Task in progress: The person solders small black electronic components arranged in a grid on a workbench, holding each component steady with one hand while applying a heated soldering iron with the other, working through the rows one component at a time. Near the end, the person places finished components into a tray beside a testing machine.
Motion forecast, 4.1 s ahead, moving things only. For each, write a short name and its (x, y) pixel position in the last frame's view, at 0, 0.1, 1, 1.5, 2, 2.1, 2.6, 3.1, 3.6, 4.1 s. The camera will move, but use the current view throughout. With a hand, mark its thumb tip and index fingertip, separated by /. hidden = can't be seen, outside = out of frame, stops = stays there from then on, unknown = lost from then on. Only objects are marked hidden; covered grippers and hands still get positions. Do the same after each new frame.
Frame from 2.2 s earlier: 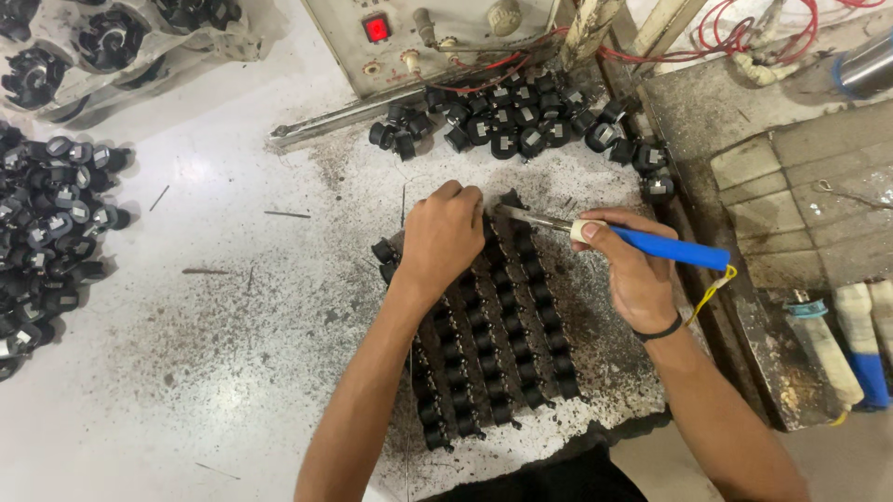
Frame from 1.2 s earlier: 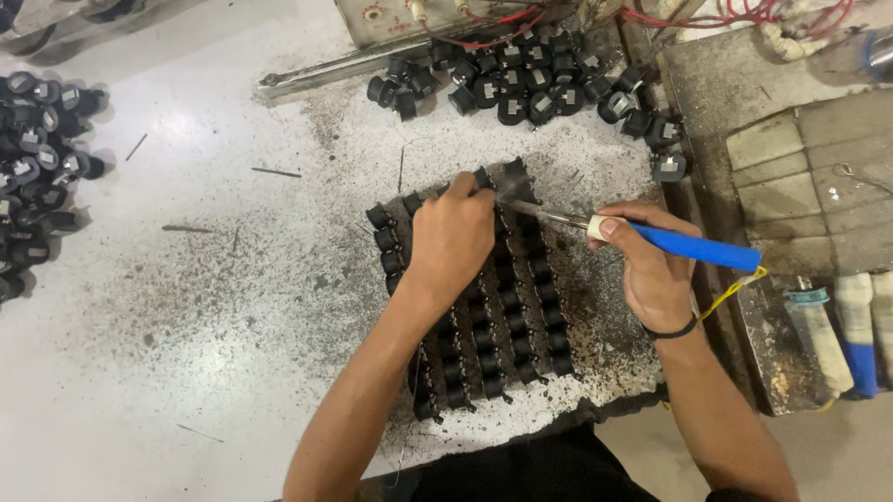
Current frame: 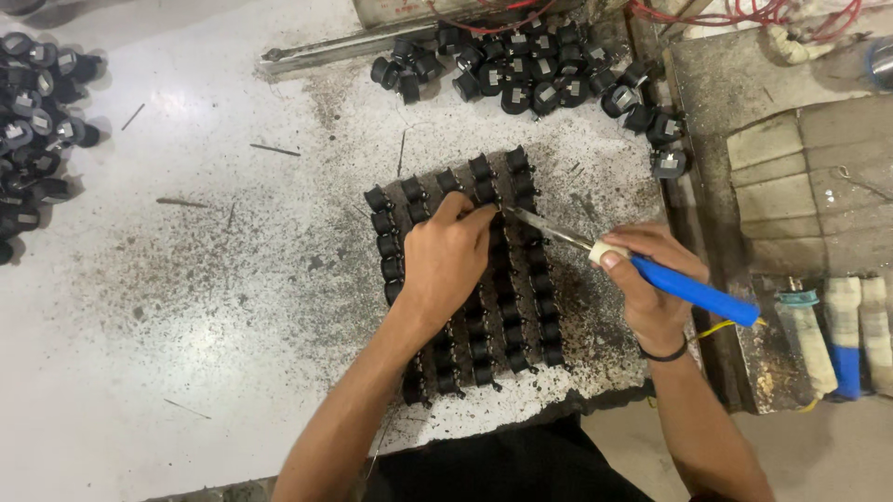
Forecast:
blue-handled soldering iron: (636, 264) (636, 262) (644, 253) (642, 254) (645, 296) (650, 288) (654, 277) (654, 281) (675, 279) (657, 314)
left hand: (485, 220)/(494, 208) (485, 220)/(492, 209) (497, 224)/(501, 216) (494, 211)/(490, 211) (488, 246)/(498, 234) (489, 244)/(499, 234) (498, 241)/(508, 233) (494, 239)/(497, 240) (497, 237)/(494, 228) (495, 267)/(506, 254)
right hand: (607, 256)/(609, 241) (610, 250)/(609, 237) (625, 239)/(620, 227) (616, 243)/(613, 229) (620, 283)/(621, 267) (624, 278)/(624, 262) (634, 265)/(628, 253) (628, 271)/(622, 257) (648, 270)/(642, 255) (635, 303)/(630, 287)

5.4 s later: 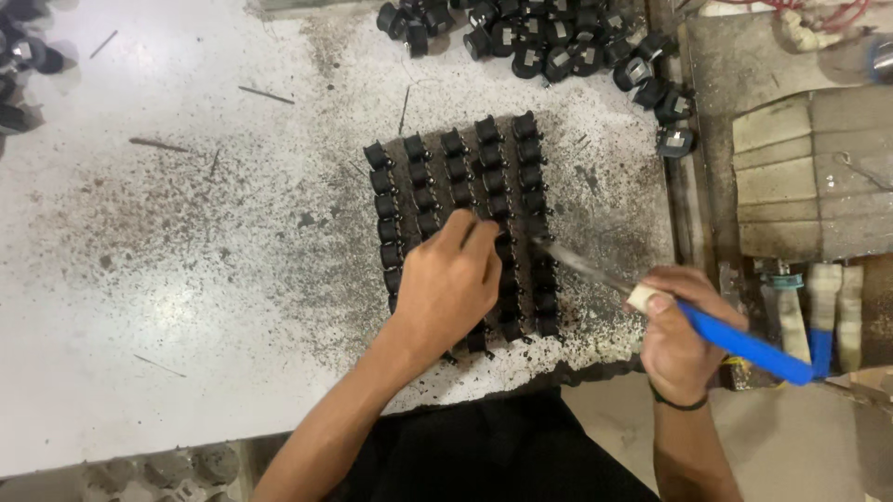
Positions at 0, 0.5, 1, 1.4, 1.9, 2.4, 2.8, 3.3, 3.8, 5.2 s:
blue-handled soldering iron: (677, 311) (655, 309) (663, 319) (655, 322) (665, 347) (669, 332) (666, 339) (657, 354) (665, 384) (678, 391)
left hand: (488, 249)/(492, 233) (493, 270)/(505, 258) (500, 265)/(503, 263) (498, 262)/(504, 253) (495, 292)/(505, 276) (500, 297)/(510, 282) (505, 296)/(511, 281) (502, 293)/(510, 278) (497, 326)/(511, 303) (499, 323)/(510, 304)
right hand: (660, 295)/(656, 281) (633, 300)/(628, 287) (636, 309)/(632, 297) (633, 310)/(631, 293) (643, 333)/(640, 315) (647, 324)/(639, 310) (640, 330)/(636, 313) (637, 341)/(632, 323) (644, 374)/(638, 353) (650, 377)/(649, 356)

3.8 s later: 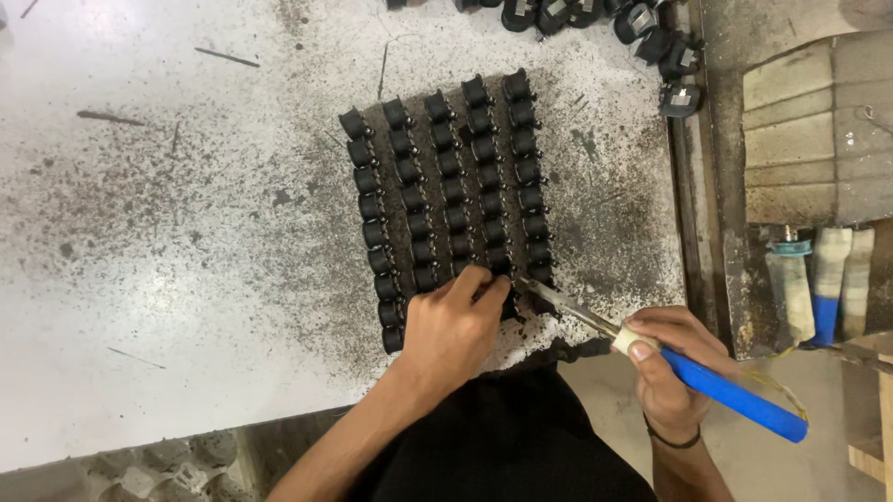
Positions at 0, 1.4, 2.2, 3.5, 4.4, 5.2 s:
blue-handled soldering iron: (664, 357) (678, 365) (680, 378) (662, 399) (680, 396) (688, 400)
left hand: (490, 303)/(504, 279) (492, 300)/(503, 280) (499, 334)/(506, 311) (490, 339)/(503, 316) (513, 335)/(532, 313) (523, 335)/(542, 308)
right hand: (643, 348)/(636, 326) (649, 351)/(649, 329) (658, 367)/(648, 351) (639, 385)/(637, 365) (656, 379)/(647, 364) (665, 380)/(652, 370)

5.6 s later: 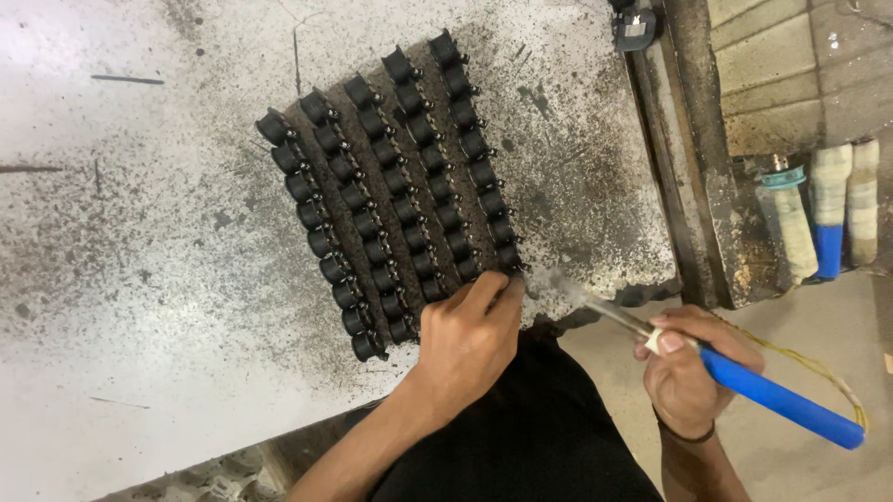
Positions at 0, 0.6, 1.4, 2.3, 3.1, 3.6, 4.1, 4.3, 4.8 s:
blue-handled soldering iron: (703, 358) (742, 363) (643, 384) (676, 326) (675, 334) (684, 328) (673, 297) (671, 302) (672, 287)
left hand: (513, 302)/(518, 285) (473, 318)/(477, 303) (469, 316)/(474, 295) (487, 291)/(503, 260) (500, 285)/(507, 260) (498, 280)/(506, 258) (489, 250)/(519, 198) (480, 264)/(490, 238) (482, 263)/(497, 234)
right hand: (668, 340)/(657, 328) (702, 340)/(690, 323) (605, 361)/(606, 341) (647, 313)/(631, 299) (653, 315)/(638, 296) (652, 316)/(639, 294) (649, 278)/(633, 268) (641, 285)/(626, 273) (648, 272)/(629, 268)

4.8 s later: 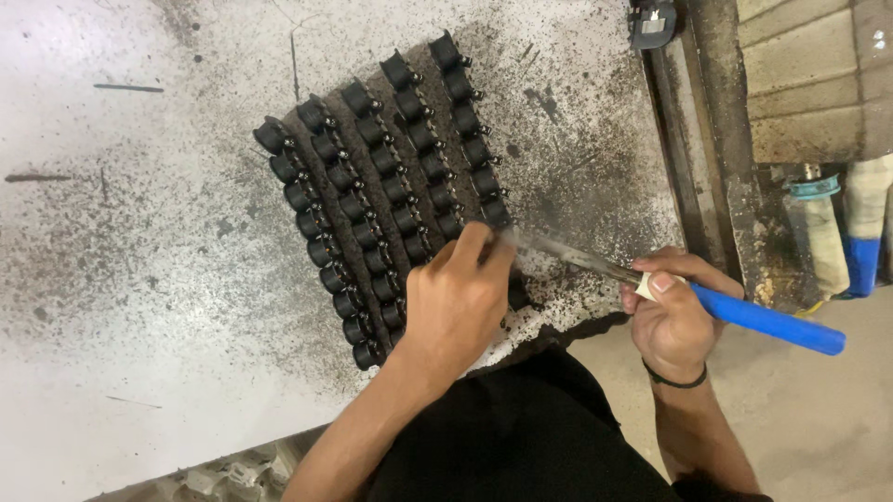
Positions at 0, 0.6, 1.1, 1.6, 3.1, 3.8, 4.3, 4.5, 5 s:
blue-handled soldering iron: (689, 296) (691, 308) (728, 327) (683, 361) (681, 262) (678, 262) outside outside outside
soldering iron with half-taped white and blue handle: (865, 216) (865, 216) (865, 216) (865, 216) (865, 216) (865, 216) (865, 216) (865, 216) outside
thin solder wire: hidden hidden (503, 261) hidden hidden hidden hidden hidden (591, 359)
left hand: (488, 270)/(504, 240) (500, 252)/(506, 236) (495, 279)/(496, 258) (502, 287)/(508, 268) (483, 239)/(498, 210) (491, 223)/(497, 208) (345, 377)/(328, 349) (501, 339)/(501, 325) (567, 367)/(579, 352)
right hand: (664, 279)/(644, 274) (662, 286)/(645, 273) (695, 301)/(682, 286) (649, 337)/(645, 319) (654, 247)/(639, 237) (651, 247)/(634, 238) outside outside (847, 268)/(891, 264)

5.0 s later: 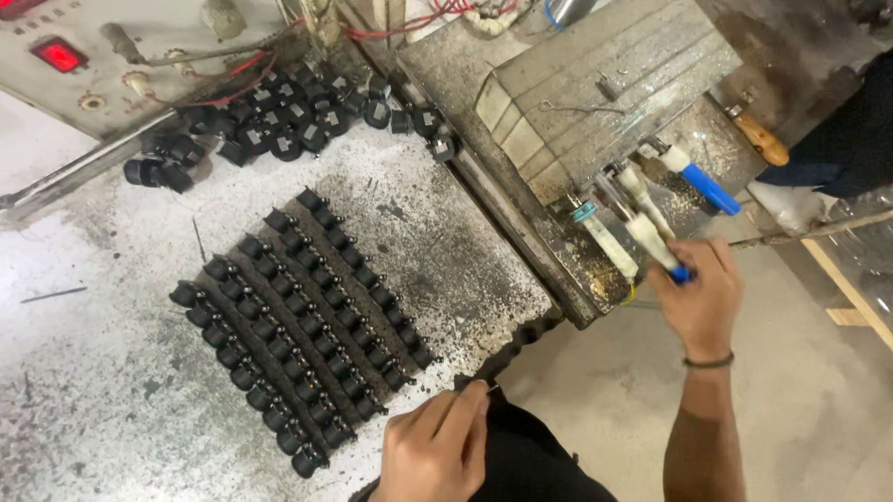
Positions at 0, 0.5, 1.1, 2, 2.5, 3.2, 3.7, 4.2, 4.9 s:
white tape-wrapped soldering iron: (642, 197) (644, 207) (507, 318) (433, 188) (426, 194) (423, 196) (419, 196) (424, 189) (434, 209)
soldering iron with half-taped white and blue handle: (647, 236) (613, 233) stops
thin solder wire: (494, 388) (523, 389) (537, 339) (283, 388) (285, 386) (290, 397) (293, 385) (287, 390) (305, 404)
left hand: (480, 404)/(480, 385) (509, 400)/(512, 390) (526, 344)/(531, 330) (307, 213)/(314, 196) (316, 214)/(322, 206) (319, 213)/(321, 221) (315, 212)/(319, 207) (313, 200)/(313, 202) (328, 231)/(332, 222)
right hand: (652, 258)/(672, 246) (646, 240)/(656, 226) (546, 360)/(552, 340) (440, 187)/(426, 185) (434, 189)/(425, 195) (429, 193)/(424, 200) (425, 192)/(417, 193) (430, 185)/(423, 185) (437, 201)/(430, 201)

